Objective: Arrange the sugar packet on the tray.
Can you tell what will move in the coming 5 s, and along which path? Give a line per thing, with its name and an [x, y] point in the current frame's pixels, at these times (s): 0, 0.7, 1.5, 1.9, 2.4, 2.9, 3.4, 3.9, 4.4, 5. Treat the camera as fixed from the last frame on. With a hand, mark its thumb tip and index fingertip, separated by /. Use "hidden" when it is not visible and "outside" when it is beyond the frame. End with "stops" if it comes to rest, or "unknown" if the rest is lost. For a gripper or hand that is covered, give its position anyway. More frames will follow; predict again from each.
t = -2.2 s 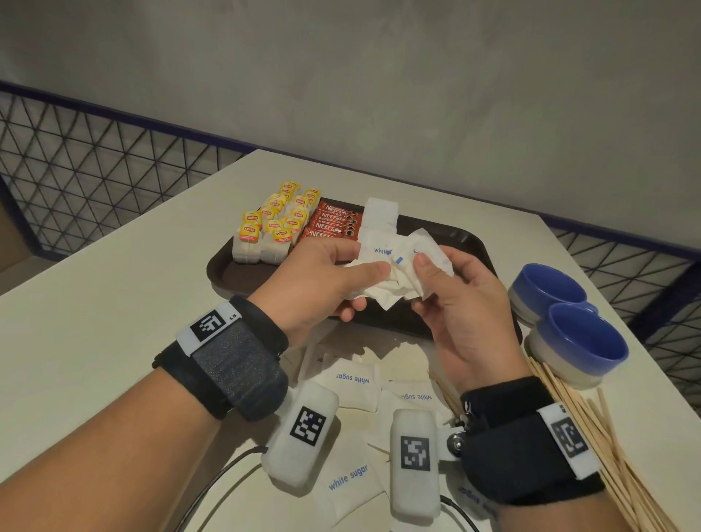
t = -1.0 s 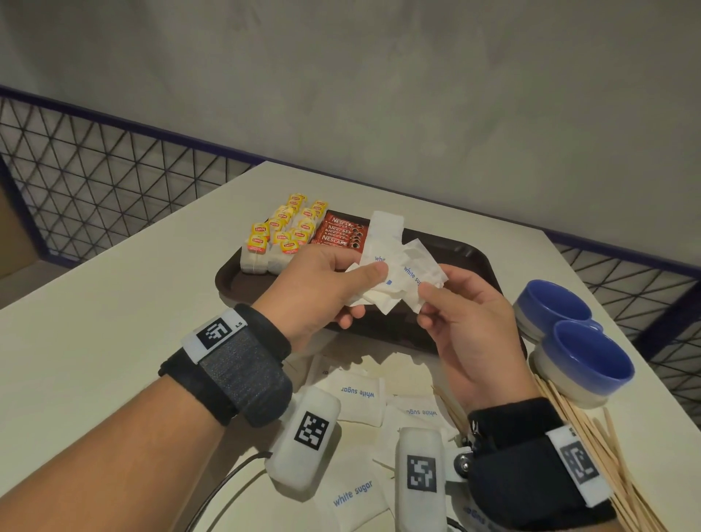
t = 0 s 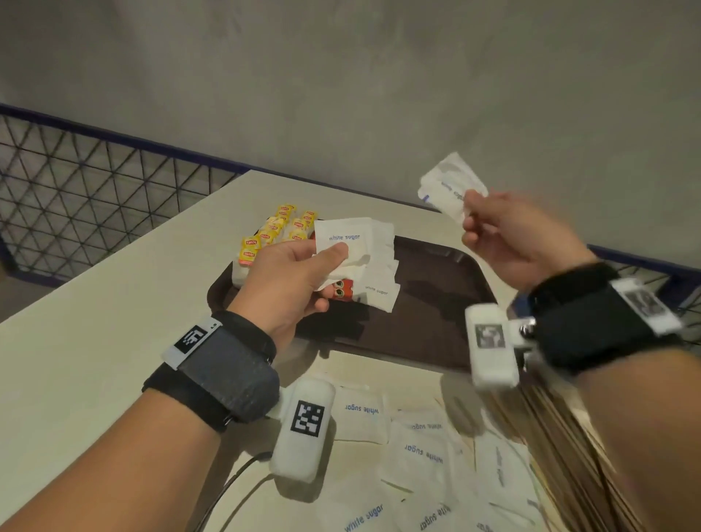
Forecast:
small bunch of white sugar packets: [344, 250] [338, 242] [356, 259] [391, 299] [383, 305] [380, 301] [393, 314] [406, 302] stops
white sugar packet: [451, 186] [413, 240] stops
white sugar packet: [344, 237] [338, 228] [357, 246] [402, 275] [428, 289] [445, 285] [406, 301] [419, 296] stops
left hand: [343, 248]/[344, 248] [335, 239]/[344, 239] [350, 254]/[360, 261] [395, 280]/[375, 261] [381, 261]/[392, 289] [379, 294]/[389, 288] [390, 270]/[409, 290] [386, 309]/[413, 293] [395, 292]/[403, 275] [395, 293]/[398, 295]
right hand: [466, 198]/[469, 201] [425, 240]/[427, 241] [413, 221]/[423, 219] [402, 282]/[395, 284] [440, 296]/[433, 285] [445, 298]/[448, 274] [415, 315]/[411, 293] [430, 303]/[429, 285] [423, 308]/[420, 290] [435, 298]/[428, 295]

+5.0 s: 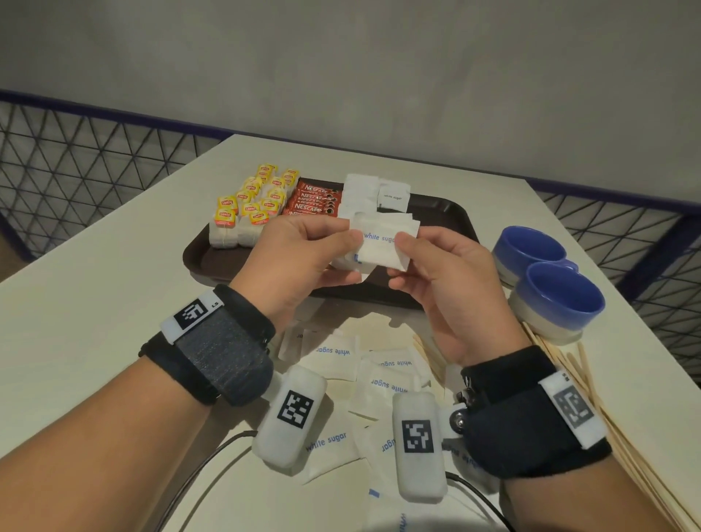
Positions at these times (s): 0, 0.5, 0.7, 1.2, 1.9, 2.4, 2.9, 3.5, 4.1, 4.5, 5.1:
small bunch of white sugar packets: [372, 243] [319, 237] [310, 218] [299, 213] [306, 217] [315, 209] [330, 208] [397, 189] [392, 200] [386, 203] hidden
white sugar packet: [386, 239] [405, 160] [400, 157] [399, 199] [396, 207] [392, 202] hidden hidden hidden hidden hidden
large bunch of white sugar packets: [372, 400] [372, 400] [372, 400] [372, 400] [372, 400] [372, 400] [372, 400] [372, 400] [372, 400] [372, 400] [419, 405]
left hand: [360, 237]/[364, 239] [323, 226]/[334, 218] [298, 206]/[310, 196] [311, 229]/[315, 194] [313, 235]/[314, 195] [314, 232]/[309, 192] [313, 226]/[307, 188] [311, 206]/[308, 186] [316, 207]/[317, 191] [311, 204]/[313, 190] [418, 518]/[395, 347]
right hand: [400, 239]/[394, 237] [419, 165]/[427, 164] [414, 163]/[421, 152] [414, 200]/[412, 193] [383, 213]/[407, 202] [393, 193]/[413, 189] [337, 219]/[296, 208] [402, 203]/[403, 197] [396, 218]/[412, 215] [393, 199]/[417, 210] [455, 509]/[430, 390]

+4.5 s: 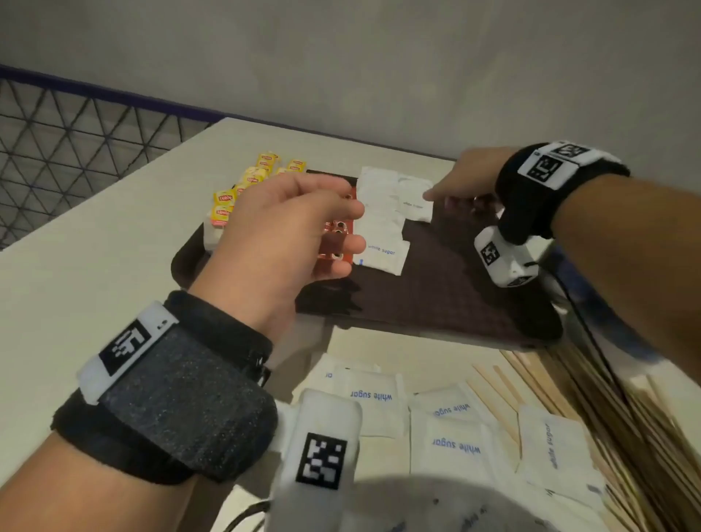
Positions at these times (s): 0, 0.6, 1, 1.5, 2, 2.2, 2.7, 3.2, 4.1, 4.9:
large bunch of white sugar packets: [455, 450] [489, 496] [472, 483] [460, 416] [510, 300] [479, 288] [440, 282] [405, 249] [380, 238] [374, 220]
white sugar packet: hidden hidden hidden hidden hidden hidden [518, 345] [507, 340] [517, 305] [449, 197]
white sugar packet: hidden hidden hidden hidden hidden hidden [511, 271] [473, 255] [431, 237] [395, 215]
left hand: [348, 208]/[353, 191] outside/[462, 401] outside/[477, 455] [464, 472]/[491, 431] [542, 373]/[531, 331] [523, 338]/[505, 289] [471, 296]/[452, 270] [428, 267]/[433, 261] [402, 251]/[397, 239] [368, 227]/[366, 225]
right hand: [423, 200]/[450, 214] outside/[507, 457] outside/[489, 463] outside/[480, 450] [588, 339]/[550, 291] [524, 296]/[493, 262] [495, 285]/[464, 267] [491, 330]/[478, 275] [514, 293]/[503, 284] [468, 212]/[464, 193]

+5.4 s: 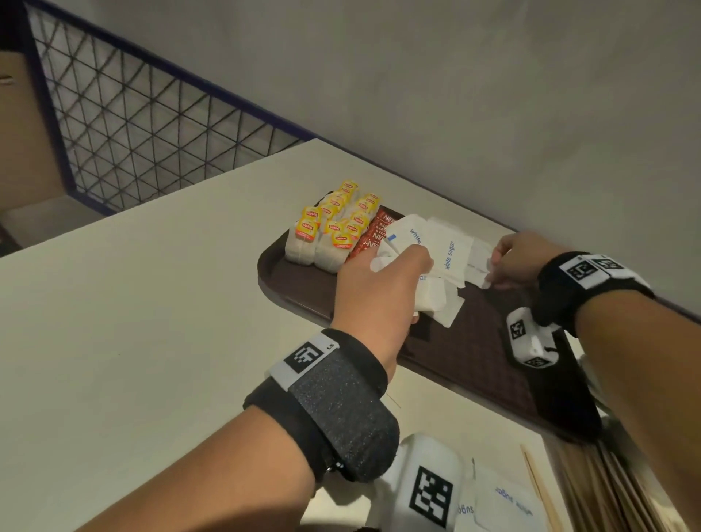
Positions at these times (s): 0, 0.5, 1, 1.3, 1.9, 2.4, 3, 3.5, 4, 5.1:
large bunch of white sugar packets: [422, 258] [390, 239] [391, 232] [400, 236] [431, 266] [417, 258] [411, 252] [409, 255] [421, 262] [426, 284]
white sugar packet: [450, 255] [417, 232] [416, 224] [425, 230] [478, 272] [518, 277] [480, 279] [475, 277] [477, 274] hidden
white sugar packet: hidden hidden hidden hidden [436, 241] [421, 236] [413, 230] [412, 231] [425, 240] [455, 243]
left hand: [426, 259]/[429, 254] [393, 240]/[394, 236] [391, 234]/[391, 228] [401, 240]/[402, 233] [452, 267]/[445, 251] [440, 256]/[437, 250] [430, 250]/[427, 248] [429, 251]/[422, 245] [441, 261]/[437, 257] [444, 256]/[445, 252]
right hand: [497, 285]/[494, 269] [496, 275]/[499, 273] [473, 283]/[464, 283] [474, 280]/[472, 284] [475, 279]/[459, 255] [519, 273]/[522, 270] [485, 281]/[502, 286] [474, 288]/[489, 271] [479, 246]/[505, 243] [468, 238]/[454, 240]

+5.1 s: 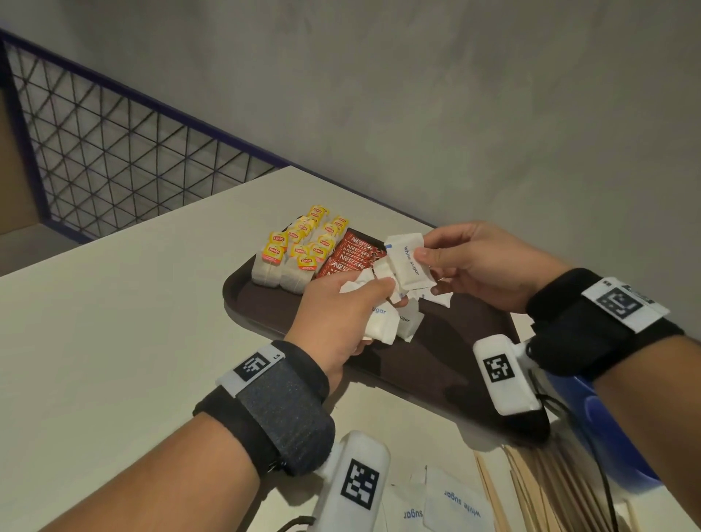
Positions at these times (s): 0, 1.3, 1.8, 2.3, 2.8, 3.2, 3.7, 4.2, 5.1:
large bunch of white sugar packets: [378, 302] [384, 312] [377, 304] [385, 309] [385, 310] [382, 311] [416, 330] [391, 313] [391, 303]
white sugar packet: [409, 262] [441, 301] [441, 301] hidden hidden hidden hidden hidden hidden
white sugar packet: hidden [409, 282] [449, 285] [440, 305] [435, 295] [440, 302] [440, 302] [440, 302] hidden
white sugar packet: hidden hidden hidden hidden hidden hidden [427, 341] [450, 344] [447, 313]
left hand: [392, 275]/[394, 271] [398, 288]/[400, 286] [392, 274]/[388, 288] [395, 283]/[391, 298] [391, 282]/[389, 294] [369, 300]/[380, 294] [410, 315]/[426, 303] [408, 302]/[402, 290] [405, 289]/[390, 272]
right hand: [417, 258]/[407, 260] [417, 227]/[411, 249] [466, 293]/[462, 286] [450, 313]/[455, 306] [438, 313]/[449, 282] [433, 264]/[441, 266] [443, 350]/[446, 328] [461, 352]/[452, 341] [461, 328]/[459, 316]

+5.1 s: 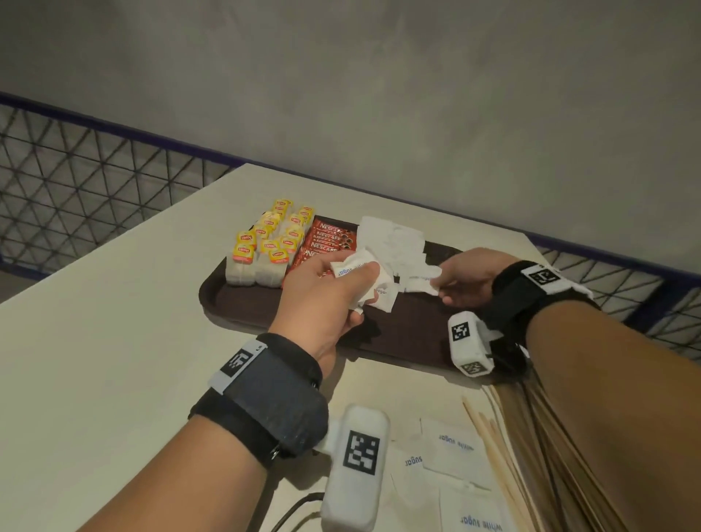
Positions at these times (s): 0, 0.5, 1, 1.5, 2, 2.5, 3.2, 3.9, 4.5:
large bunch of white sugar packets: [364, 277] [369, 283] [395, 301] [407, 304] [404, 297] [385, 304] [392, 315] [393, 311] [358, 288]
white sugar packet: hidden hidden [400, 289] [415, 301] [410, 295] [427, 282] [429, 284] [431, 287] [432, 245]
left hand: [374, 262]/[357, 249] [373, 284]/[365, 256] [412, 298]/[394, 271] [403, 293]/[395, 282] [390, 278]/[391, 276] [384, 275]/[400, 281] [408, 288]/[412, 299] [417, 288]/[414, 295] [363, 266]/[365, 256]
right hand: [436, 290]/[433, 279] [428, 265]/[432, 265] [410, 291]/[399, 296] [426, 287]/[413, 298] [448, 286]/[435, 306] [439, 288]/[430, 279] [435, 293]/[442, 271] [431, 295]/[416, 287] [445, 258]/[448, 254]

